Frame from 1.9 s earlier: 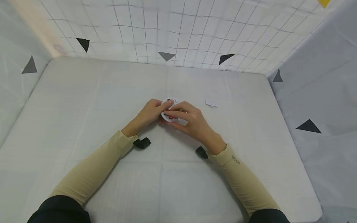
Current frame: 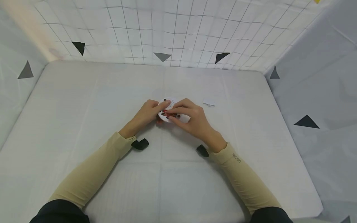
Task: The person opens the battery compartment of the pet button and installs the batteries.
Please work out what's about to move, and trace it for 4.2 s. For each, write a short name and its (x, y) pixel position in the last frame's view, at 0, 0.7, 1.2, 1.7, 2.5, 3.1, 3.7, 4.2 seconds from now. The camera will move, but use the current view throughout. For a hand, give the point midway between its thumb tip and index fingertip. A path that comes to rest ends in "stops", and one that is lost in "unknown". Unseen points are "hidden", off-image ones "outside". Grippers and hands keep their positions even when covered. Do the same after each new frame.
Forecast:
small white battery cover: (209, 102) (209, 102) (209, 102) (210, 102) (210, 103) (204, 104) (194, 105) (187, 108)
right hand: (173, 115) (199, 94) (213, 97) (213, 103) (213, 105) (206, 104) (196, 105) (189, 108)

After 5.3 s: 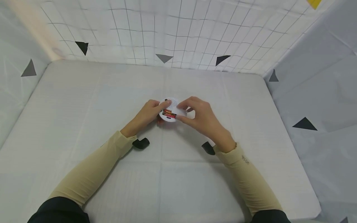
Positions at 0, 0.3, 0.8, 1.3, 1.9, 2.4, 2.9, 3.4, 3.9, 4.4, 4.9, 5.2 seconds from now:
small white battery cover: (180, 111) (177, 113) (173, 113) (171, 114) (171, 115) (171, 115) (171, 115) (170, 115) (170, 116) (170, 117) (171, 114) (171, 114)
right hand: (181, 113) (178, 115) (175, 116) (174, 117) (174, 117) (174, 116) (177, 108) (176, 111) (178, 110) (179, 110) (181, 107) (182, 106)

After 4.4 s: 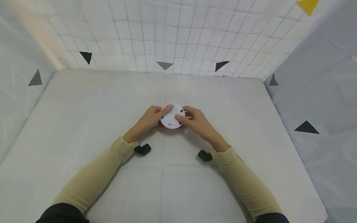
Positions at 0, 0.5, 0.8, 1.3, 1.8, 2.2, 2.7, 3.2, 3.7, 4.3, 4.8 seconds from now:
right hand: (179, 115) (181, 112) (182, 111) (182, 111) (183, 108) (183, 108) (182, 111) (183, 111) (182, 111) (181, 114) (179, 117)

